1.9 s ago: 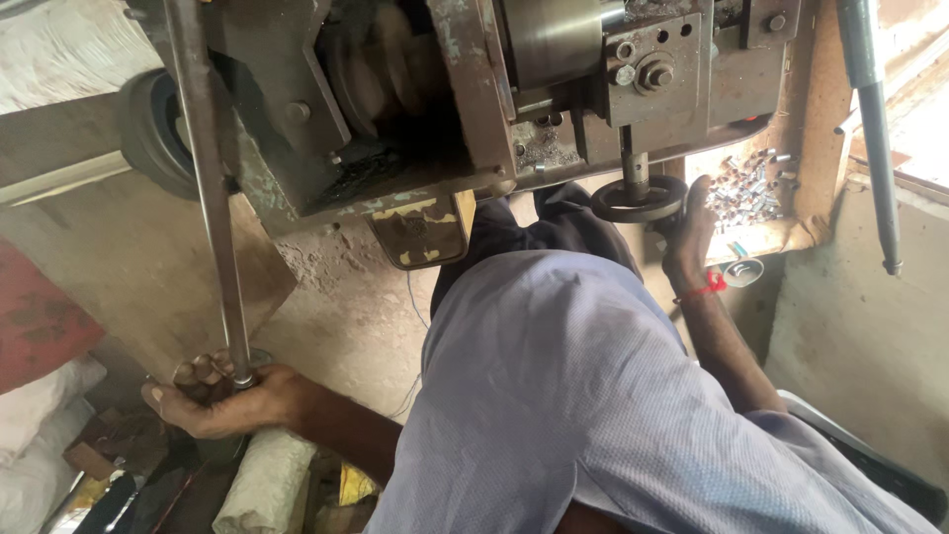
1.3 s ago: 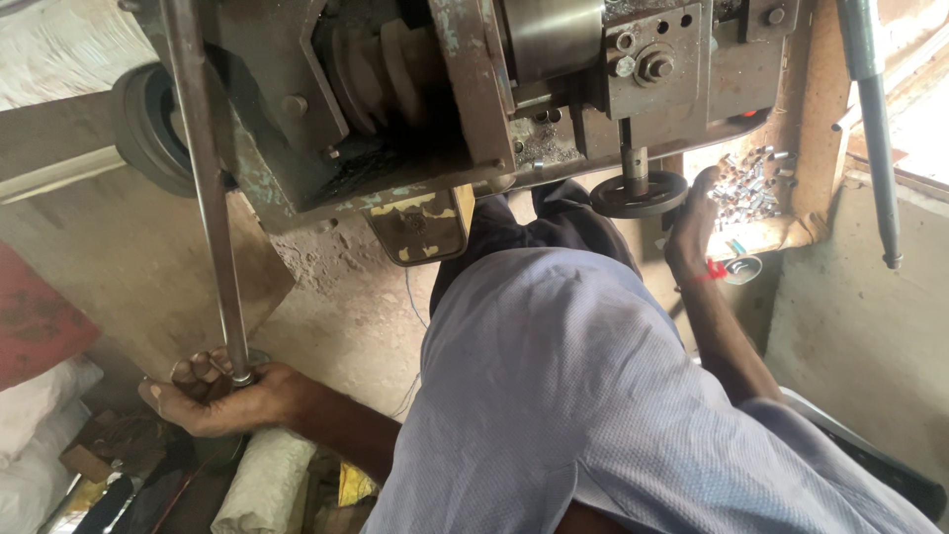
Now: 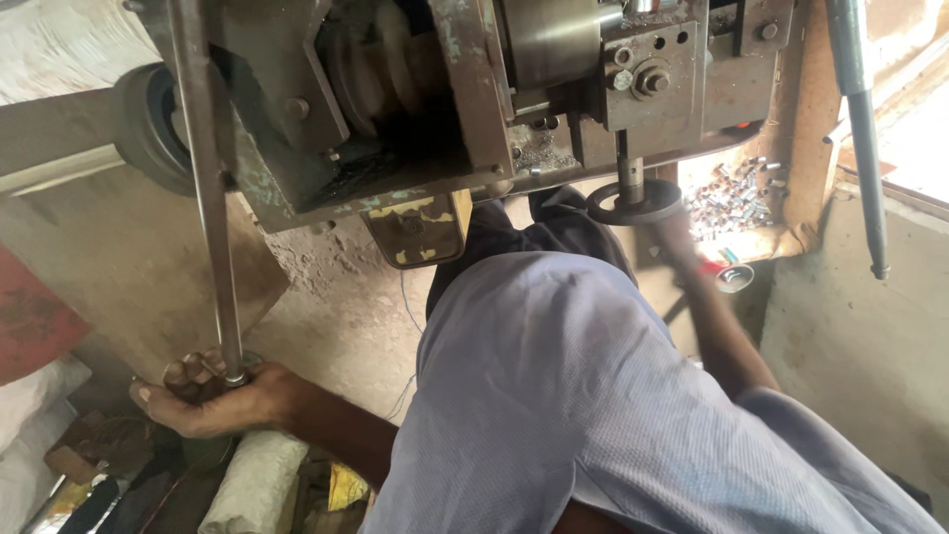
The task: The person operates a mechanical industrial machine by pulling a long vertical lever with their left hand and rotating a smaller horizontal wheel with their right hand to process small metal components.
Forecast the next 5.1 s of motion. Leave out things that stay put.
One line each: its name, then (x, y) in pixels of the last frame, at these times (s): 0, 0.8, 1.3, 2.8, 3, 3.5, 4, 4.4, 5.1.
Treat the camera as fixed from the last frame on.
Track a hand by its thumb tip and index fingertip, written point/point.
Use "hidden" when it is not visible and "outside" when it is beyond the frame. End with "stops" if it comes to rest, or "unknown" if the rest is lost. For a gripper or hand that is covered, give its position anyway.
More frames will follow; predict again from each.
left hand: (144, 399)/(133, 380) (150, 391)/(135, 372) (149, 395)/(139, 367) (151, 388)/(135, 369) (152, 388)/(134, 371) (150, 387)/(140, 366) (179, 398)/(170, 370) (150, 388)/(140, 365) (150, 385)/(137, 357)
right hand: (630, 203)/(620, 195) (716, 182)/(659, 196) (630, 198)/(621, 201) (716, 179)/(659, 190) (715, 179)/(657, 196) (604, 207)/(602, 193) (626, 208)/(615, 201) (665, 219)/(650, 209) (716, 183)/(661, 193)

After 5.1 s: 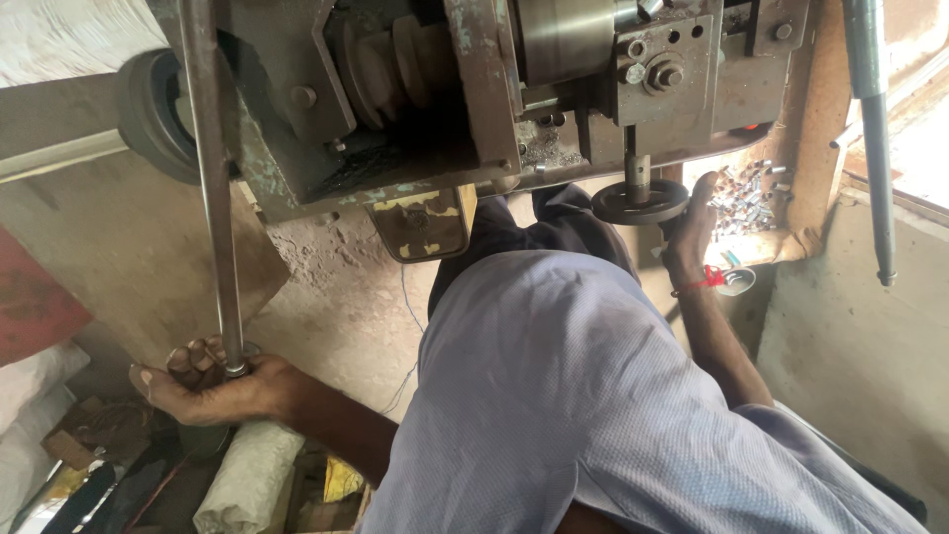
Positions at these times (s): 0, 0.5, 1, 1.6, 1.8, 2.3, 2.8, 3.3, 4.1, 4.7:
long metal lever: (214, 165) (241, 151) (336, 109) (413, 87) (421, 84) (478, 75) (339, 117) (217, 178) (206, 180) (197, 182)
black spoked handwheel: (641, 202) (653, 209) (693, 234) (728, 270) (728, 276) (747, 299) (690, 247) (631, 202) stops
left hand: (148, 381)/(134, 352) (161, 358)/(155, 337) (214, 287)/(214, 253) (240, 227)/(245, 210) (257, 225)/(249, 202) (287, 184)/(284, 163) (206, 294)/(195, 277) (171, 408)/(170, 381) (149, 411)/(130, 383) (145, 417)/(129, 386)
right hand: (717, 182)/(662, 191) (608, 229)/(610, 230) (644, 241)/(648, 227) (713, 265)/(710, 260) (685, 279)/(684, 275) (693, 260)/(694, 255) (651, 239)/(661, 231) (610, 208)/(610, 196) (628, 212)/(619, 212) (706, 176)/(655, 205)

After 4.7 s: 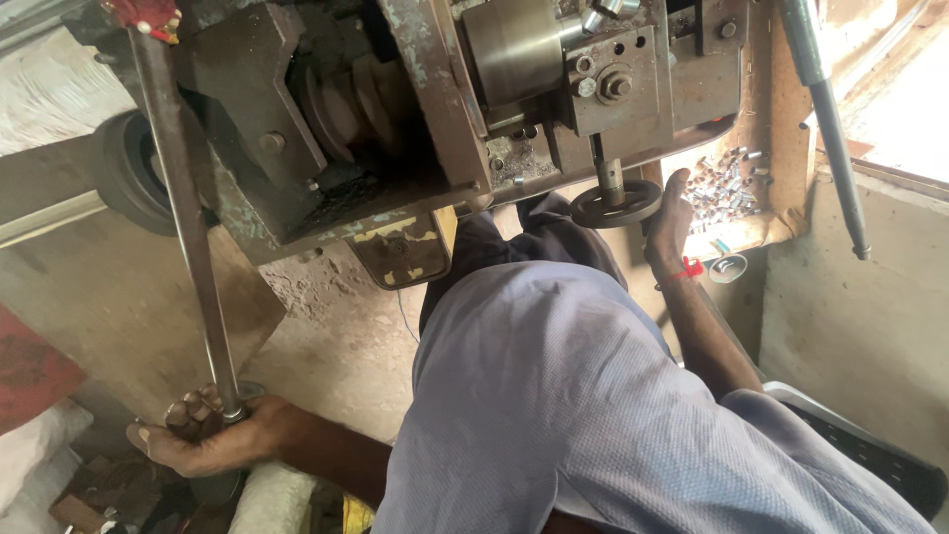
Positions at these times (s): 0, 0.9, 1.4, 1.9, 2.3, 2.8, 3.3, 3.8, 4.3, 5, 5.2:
long metal lever: (188, 214) (87, 404) (18, 485) (128, 363) (181, 249) (198, 201) stops
black spoked handwheel: (615, 203) (513, 221) (479, 253) (546, 230) (605, 209) (619, 206) stops
left hand: (147, 445)/(132, 415) (147, 512)/(118, 514) (150, 516)/(129, 507) (158, 497)/(139, 483) (157, 466)/(157, 442) (140, 418)/(133, 396) (169, 429)/(162, 395) (146, 424)/(141, 402) (151, 424)/(135, 405) (148, 421)/(138, 396) (153, 424)/(138, 397)
right hand: (688, 174)/(642, 205) (506, 241)/(493, 221) (496, 249)/(495, 250) (592, 191)/(569, 220) (674, 172)/(626, 197) (571, 214)/(567, 204) (593, 210)/(598, 201) (632, 216)/(626, 195) (693, 185)/(643, 194) (585, 223)/(585, 217) (636, 212)/(627, 211)

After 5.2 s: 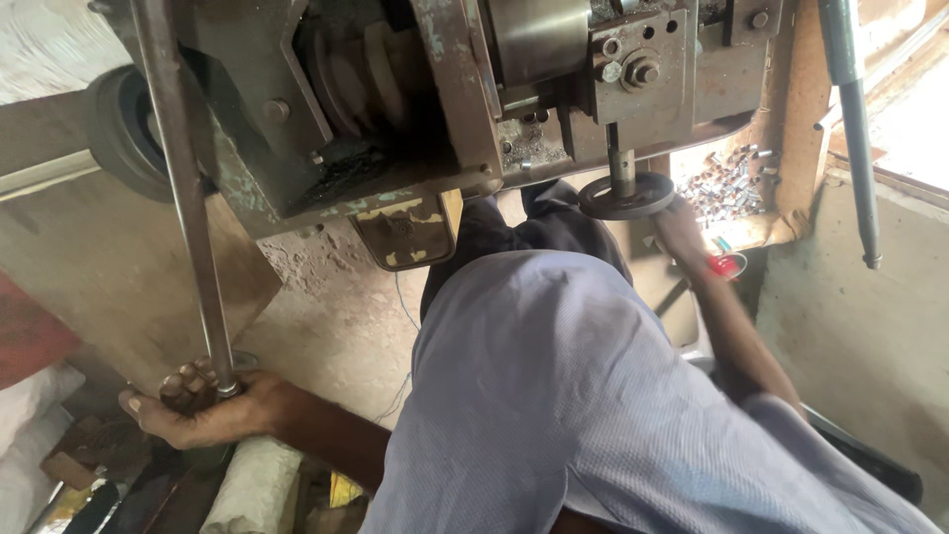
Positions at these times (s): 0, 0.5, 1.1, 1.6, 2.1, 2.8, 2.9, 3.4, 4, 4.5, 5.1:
right hand: (639, 204)/(630, 202) (601, 201)/(603, 188) (623, 205)/(609, 212) (703, 168)/(650, 195) (616, 193)/(609, 190) (588, 219)/(583, 204) (646, 216)/(631, 197) (688, 179)/(641, 191) (683, 176)/(651, 214) (630, 217)/(622, 219) (601, 211)/(599, 196)

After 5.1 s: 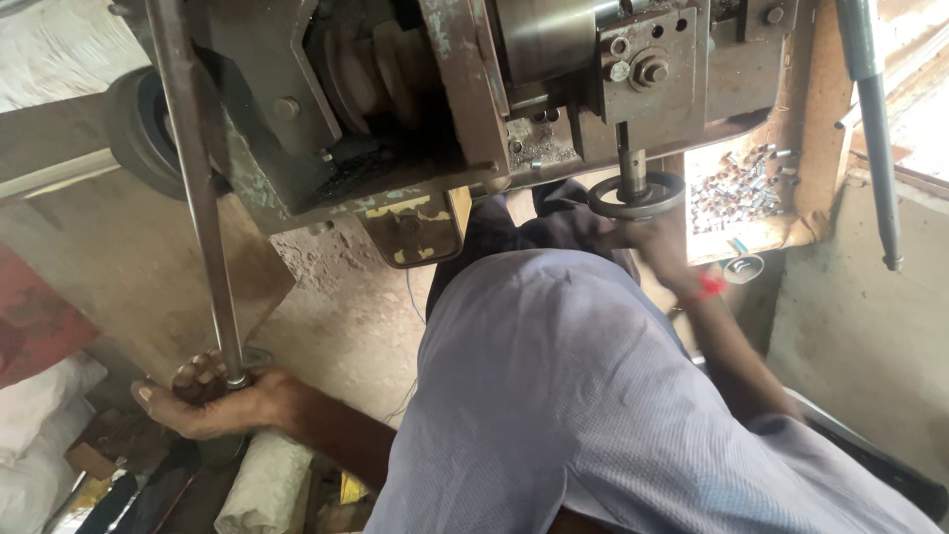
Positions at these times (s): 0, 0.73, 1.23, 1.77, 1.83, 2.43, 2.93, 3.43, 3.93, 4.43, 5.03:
left hand: (144, 400)/(136, 378) (150, 400)/(135, 381) (153, 399)/(137, 378) (165, 407)/(158, 374) (167, 408)/(163, 377) (145, 405)/(134, 383) (151, 402)/(139, 380) (150, 401)/(142, 381) (161, 409)/(158, 375) (143, 408)/(137, 383) (149, 404)/(139, 378)
right hand: (608, 212)/(607, 198) (710, 173)/(655, 186) (609, 205)/(609, 211) (603, 204)/(607, 192) (625, 202)/(619, 192) (601, 213)/(601, 201) (717, 175)/(658, 187) (593, 212)/(595, 210) (610, 213)/(603, 200) (645, 212)/(636, 206) (714, 175)/(660, 189)

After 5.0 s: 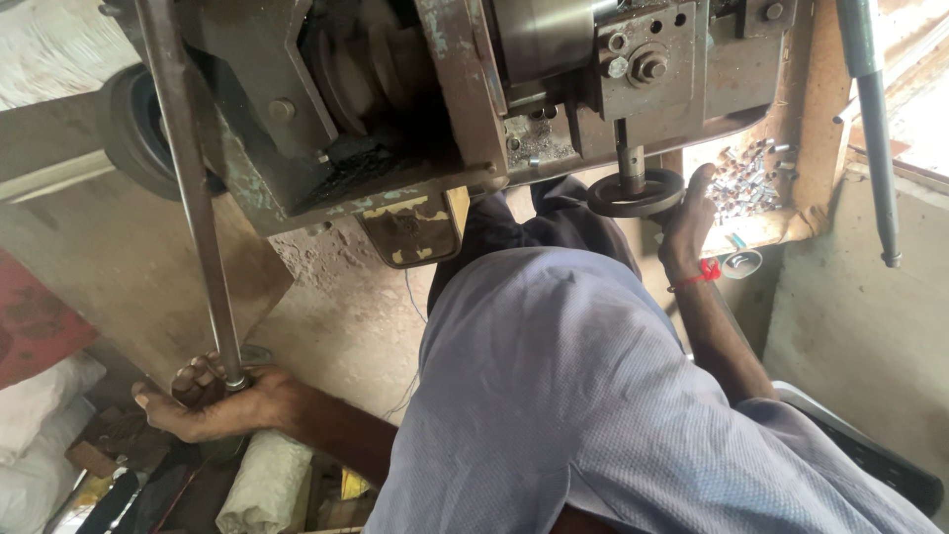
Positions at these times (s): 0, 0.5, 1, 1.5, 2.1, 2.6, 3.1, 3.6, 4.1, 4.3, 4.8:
left hand: (148, 408)/(137, 381) (149, 411)/(141, 381) (158, 415)/(139, 375) (141, 412)/(139, 383) (153, 413)/(136, 382) (152, 411)/(144, 379) (149, 410)/(137, 382) (168, 411)/(156, 378) (145, 407)/(136, 381) stops
right hand: (715, 171)/(660, 185) (697, 174)/(659, 203) (638, 225)/(625, 225) (593, 210)/(593, 202) (682, 183)/(645, 191) (722, 165)/(665, 194) (631, 195)/(631, 191) (611, 198)/(609, 193) (603, 219)/(598, 207) (670, 192)/(645, 194) (717, 165)/(659, 187)

